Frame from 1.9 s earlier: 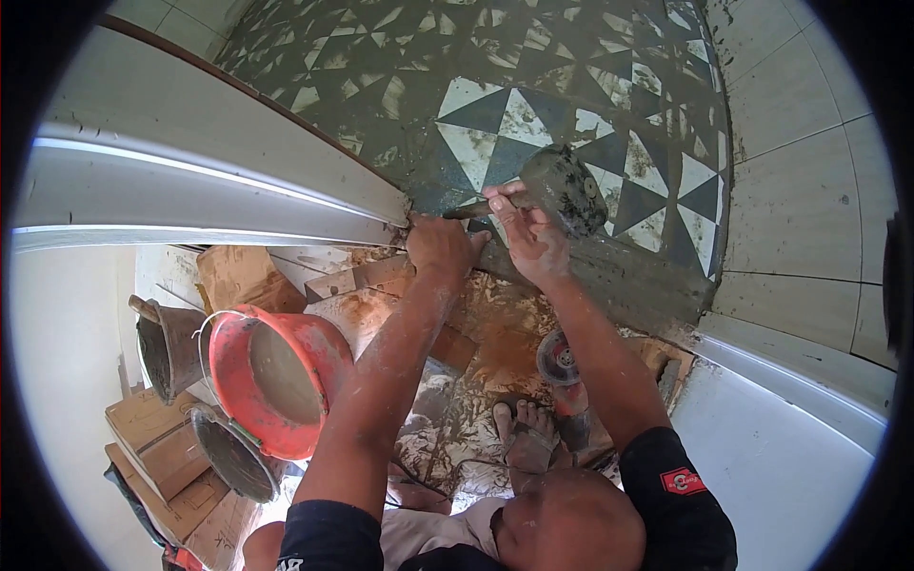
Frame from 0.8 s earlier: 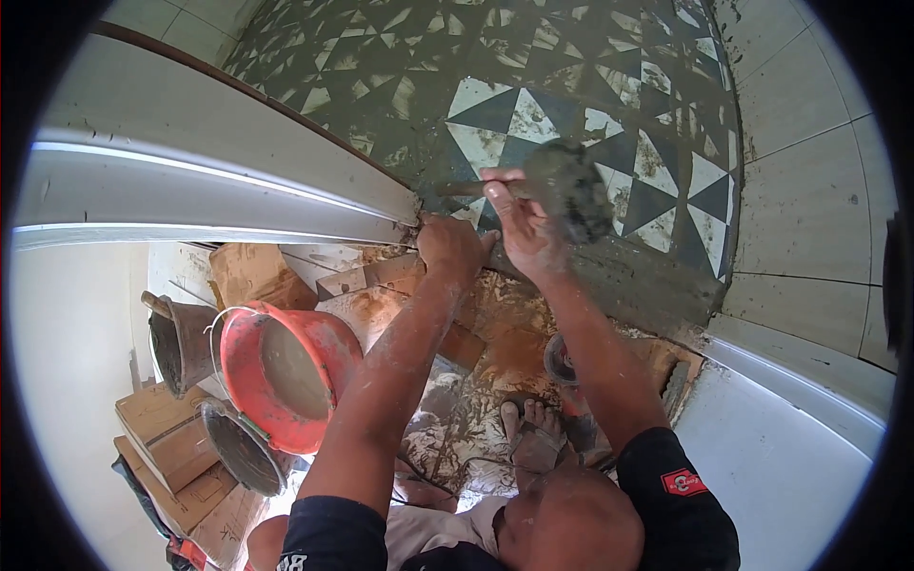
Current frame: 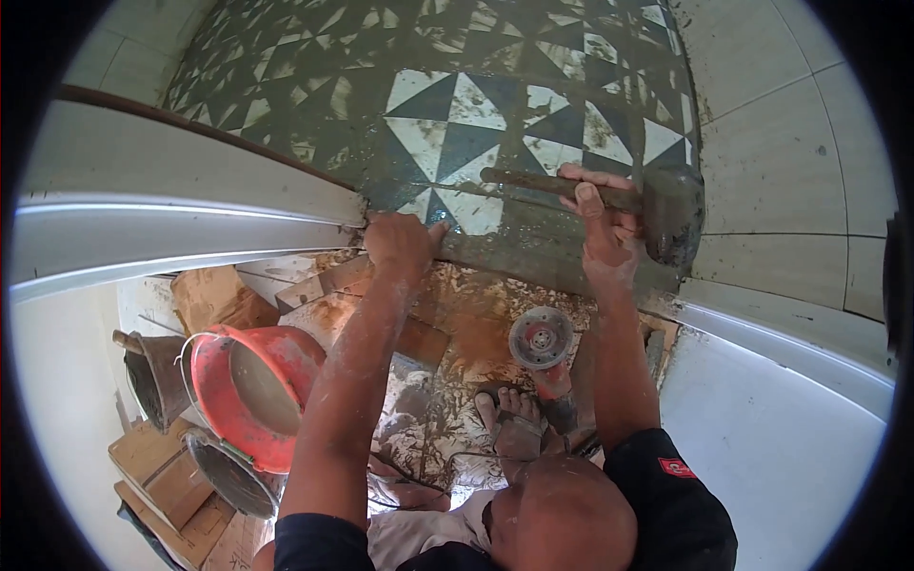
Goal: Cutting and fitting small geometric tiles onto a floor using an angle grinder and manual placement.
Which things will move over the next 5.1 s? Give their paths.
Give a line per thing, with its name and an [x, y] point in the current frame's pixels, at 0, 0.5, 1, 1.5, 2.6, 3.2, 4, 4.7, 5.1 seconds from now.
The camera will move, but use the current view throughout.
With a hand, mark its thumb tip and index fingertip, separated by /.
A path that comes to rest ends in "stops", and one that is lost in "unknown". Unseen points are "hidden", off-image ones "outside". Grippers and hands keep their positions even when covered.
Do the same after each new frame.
mortar-stained rubber mallet: [656, 208] [555, 223] [542, 220] [543, 223] [509, 185] [546, 157] [551, 186] [575, 146] [583, 152]
left hand: [445, 226]/[402, 235] [446, 229]/[405, 238] [448, 231]/[406, 237] [440, 227]/[406, 236] [433, 227]/[410, 231] [435, 226]/[411, 232] [423, 224]/[407, 236] [420, 226]/[400, 237] [415, 234]/[391, 231]
right hand: [584, 187]/[584, 175] [507, 222]/[505, 210] [487, 217]/[487, 206] [492, 222]/[492, 209] [470, 212]/[458, 198] [483, 178]/[484, 166] [490, 190]/[489, 179] [513, 138]/[520, 135] [519, 141]/[526, 134]

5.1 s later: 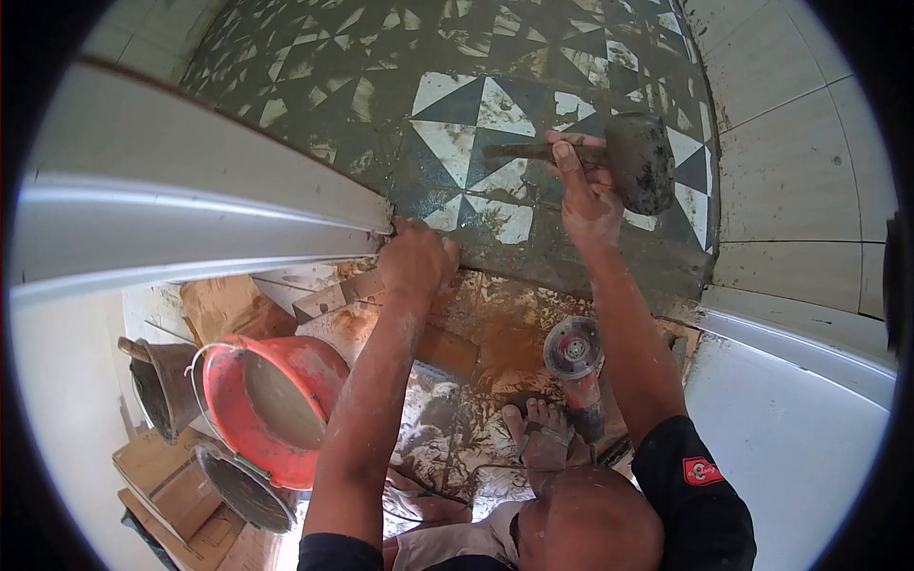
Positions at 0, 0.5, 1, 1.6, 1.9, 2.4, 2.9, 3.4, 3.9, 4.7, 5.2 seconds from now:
mortar-stained rubber mallet: [623, 161] [610, 202] [521, 220] [486, 222] [507, 223] [540, 259] [525, 324] [505, 326] [620, 205] [641, 217] [699, 250]
left hand: [445, 242]/[418, 238] [442, 258]/[407, 228] [446, 258]/[411, 228] [447, 259]/[411, 229] [449, 259]/[413, 229] [442, 260]/[411, 228] [438, 262]/[409, 230] [427, 261]/[407, 233] [432, 262]/[409, 238] [435, 259]/[413, 236] [438, 257]/[414, 239]
right hand: [560, 147]/[565, 141] [539, 198]/[536, 187] [478, 216]/[460, 192] [453, 219]/[439, 191] [454, 226]/[443, 193] [474, 244]/[476, 218] [478, 288]/[478, 256] [470, 295]/[471, 265] [551, 180]/[550, 158] [577, 199]/[578, 184] [639, 231]/[640, 218]

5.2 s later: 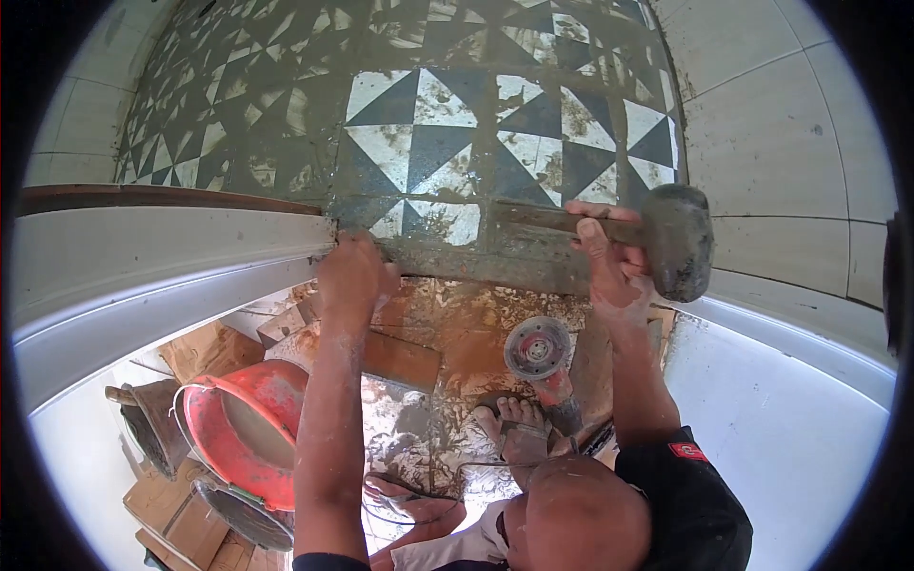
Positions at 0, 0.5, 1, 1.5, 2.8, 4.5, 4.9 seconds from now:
mortar-stained rubber mallet: [658, 238] [513, 219] [431, 191] [627, 220] [546, 171] [547, 191] [556, 192]
left hand: [385, 266]/[360, 251] [378, 270]/[352, 246] [392, 277]/[361, 244] [388, 271]/[361, 246] [402, 229]/[356, 197] [416, 243]/[377, 238] [421, 239]/[380, 238]
right hand: [587, 223]/[588, 208] [445, 230]/[441, 215] [374, 216]/[371, 207] [537, 215]/[541, 201] [485, 177]/[487, 166] [500, 202]/[501, 183] [498, 199]/[497, 185]

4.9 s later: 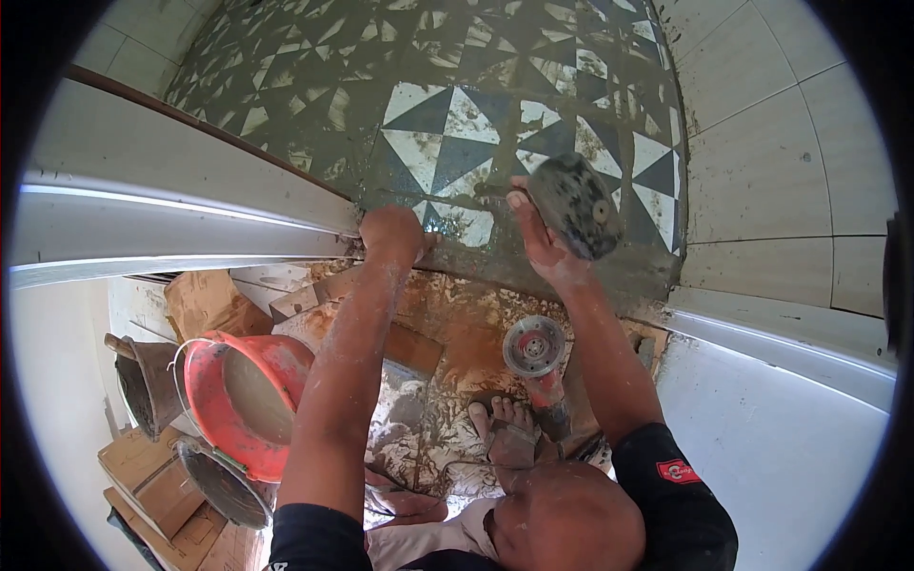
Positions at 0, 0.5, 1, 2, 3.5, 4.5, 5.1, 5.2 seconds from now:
mortar-stained rubber mallet: [566, 204] [562, 133] [560, 109] [497, 97] [545, 126] [514, 104] [532, 149] [595, 169]
right hand: [515, 205]/[515, 193] [507, 130]/[512, 121] [504, 110]/[511, 107] [454, 106]/[462, 102] [491, 133]/[496, 128] [463, 110]/[472, 97] [482, 151]/[495, 123] [542, 150]/[550, 132]

